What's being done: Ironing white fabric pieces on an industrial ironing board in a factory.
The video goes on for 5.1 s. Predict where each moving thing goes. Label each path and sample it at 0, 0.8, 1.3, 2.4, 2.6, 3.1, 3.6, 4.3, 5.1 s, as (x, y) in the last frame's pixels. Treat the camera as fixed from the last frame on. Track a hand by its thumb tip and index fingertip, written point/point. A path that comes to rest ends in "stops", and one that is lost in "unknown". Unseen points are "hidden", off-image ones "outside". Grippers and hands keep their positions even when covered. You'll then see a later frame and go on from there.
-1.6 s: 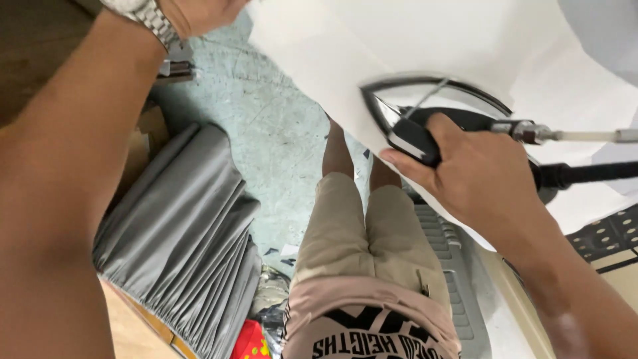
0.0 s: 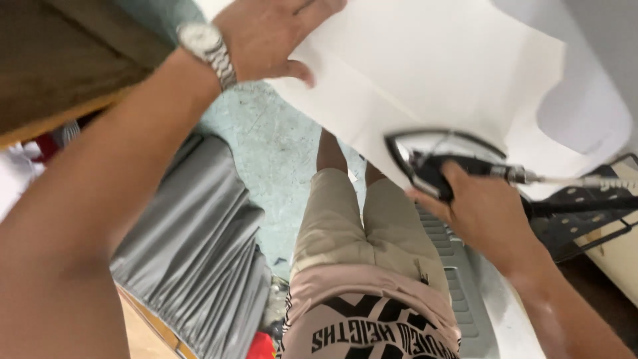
black and chrome steam iron: (454, 170) (540, 183) (433, 90) (411, 84) (411, 83) (414, 84) (434, 108) (381, 64) (375, 108)
right hand: (414, 198)/(447, 182) (526, 190)/(553, 188) (383, 109)/(436, 106) (384, 98)/(427, 98) (385, 98)/(431, 107) (377, 99)/(425, 110) (412, 125)/(444, 106) (333, 90)/(388, 85) (310, 141)/(356, 129)

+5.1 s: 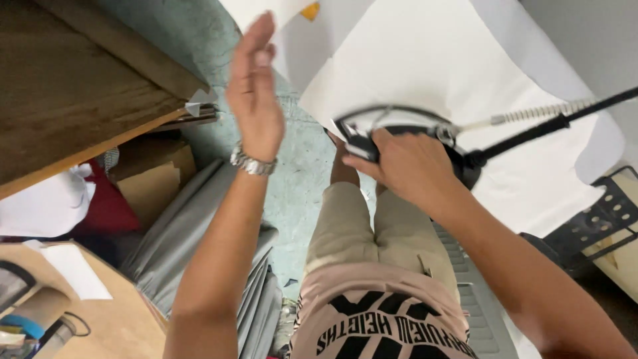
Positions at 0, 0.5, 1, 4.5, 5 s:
black and chrome steam iron: (404, 140) (554, 200) (467, 132) (531, 231) outside
left hand: (268, 66)/(272, 33) (380, 73)/(373, 31) (372, 80)/(370, 39) (367, 69)/(341, 31) (343, 222)/(321, 190)
right hand: (349, 167)/(386, 157) (523, 206)/(557, 210) (405, 148)/(445, 148) (464, 221)/(489, 213) (630, 220)/(613, 237)

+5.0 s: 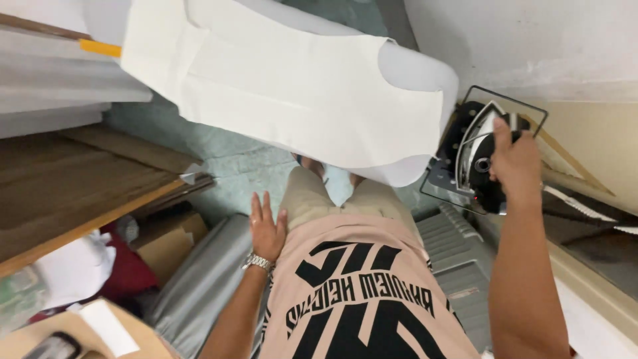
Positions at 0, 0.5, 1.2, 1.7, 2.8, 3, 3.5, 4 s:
black and chrome steam iron: (488, 158) (474, 143) stops
white fabric panel with curved cutout: (309, 92) (323, 92) (324, 119) (184, 279) outside outside hidden hidden
white sleeve-shaped fabric piece: (158, 45) (158, 45) (158, 45) (158, 45) (158, 45) (158, 45) (251, 92) (291, 77)
yellow ruler: (102, 48) (102, 48) (102, 48) (102, 48) (102, 48) (102, 48) (96, 42) (86, 14)
left hand: (283, 208)/(264, 190) (216, 116)/(198, 110) (252, 149)/(253, 148) (140, 311)/(147, 307) (118, 350)/(97, 354) (156, 247)/(139, 238) (171, 79)/(168, 60) (169, 55)/(162, 46)
right hand: (500, 120)/(509, 143) (447, 154)/(458, 156) (418, 165)/(415, 157) (250, 201)/(247, 190) (233, 258)/(242, 240) (241, 160)/(243, 140) (311, 134)/(318, 116) (336, 109)/(333, 86)

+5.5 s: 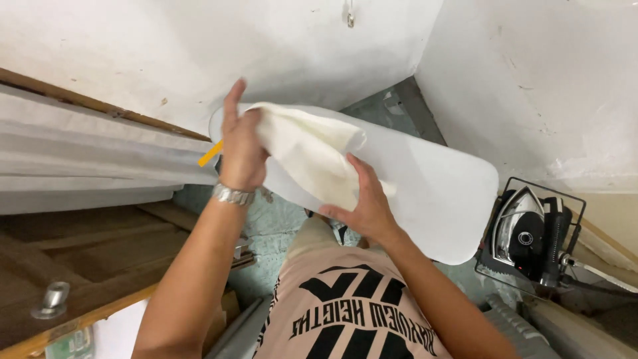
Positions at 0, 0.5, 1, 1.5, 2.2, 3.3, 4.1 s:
black and chrome steam iron: (528, 235) (528, 235) (528, 235) (528, 235) (528, 235) (528, 235) (542, 255)
white sleeve-shaped fabric piece: (311, 150) (287, 159) (326, 222) (334, 184) (351, 181) (333, 164) (332, 164)
left hand: (259, 120)/(242, 88) (276, 151)/(280, 127) (247, 194)/(230, 196) (294, 138)/(292, 119) (273, 151)/(274, 135) (307, 180)/(299, 141) (415, 224)/(445, 185)
right hand: (314, 217)/(345, 161) (292, 189)/(295, 168) (386, 245)/(383, 240) (391, 194)/(405, 183) (425, 227)/(447, 205) (407, 217)/(427, 186) (549, 227)/(557, 251)

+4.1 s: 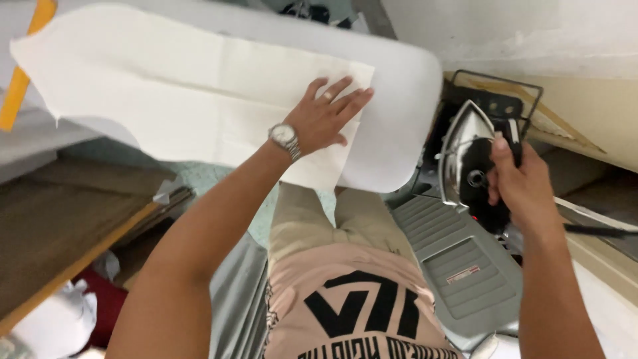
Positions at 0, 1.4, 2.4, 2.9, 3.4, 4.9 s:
black and chrome steam iron: (480, 168) (407, 145) (388, 138) (376, 134) (360, 129) (274, 108)
left hand: (342, 145)/(371, 92) (345, 160)/(377, 103) (243, 127)/(238, 118) (314, 138)/(312, 92) (274, 113)/(265, 82) (196, 107)/(175, 50)
right hand: (493, 137)/(497, 164) (365, 165)/(406, 159) (351, 160)/(389, 154) (339, 153)/(377, 146) (320, 150)/(360, 139) (222, 133)/(263, 121)

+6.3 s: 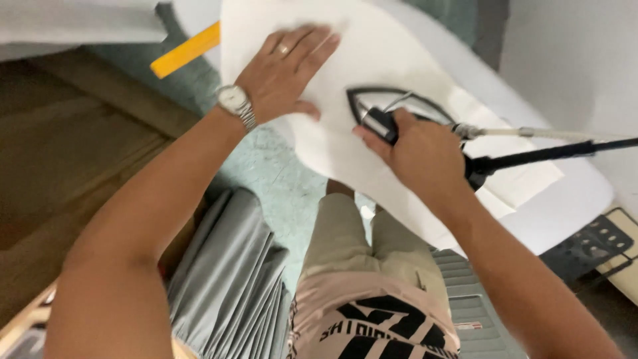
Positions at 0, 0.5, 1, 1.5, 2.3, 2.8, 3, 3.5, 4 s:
black and chrome steam iron: (409, 125) (436, 144) (486, 186) (428, 135) (394, 107) (424, 86) (435, 74) (479, 162) (423, 139)
left hand: (318, 116)/(332, 39) (318, 84)/(330, 72) (338, 109)/(376, 71) (330, 122)/(379, 65) (274, 69)/(291, 34) unknown
right hand: (354, 133)/(398, 132) (388, 151)/(427, 153) (455, 200)/(485, 193) (380, 152)/(425, 148) (356, 126)/(400, 117) (398, 57)/(442, 76) (418, 39)/(458, 66) (447, 171)/(483, 166) (381, 154)/(425, 151)

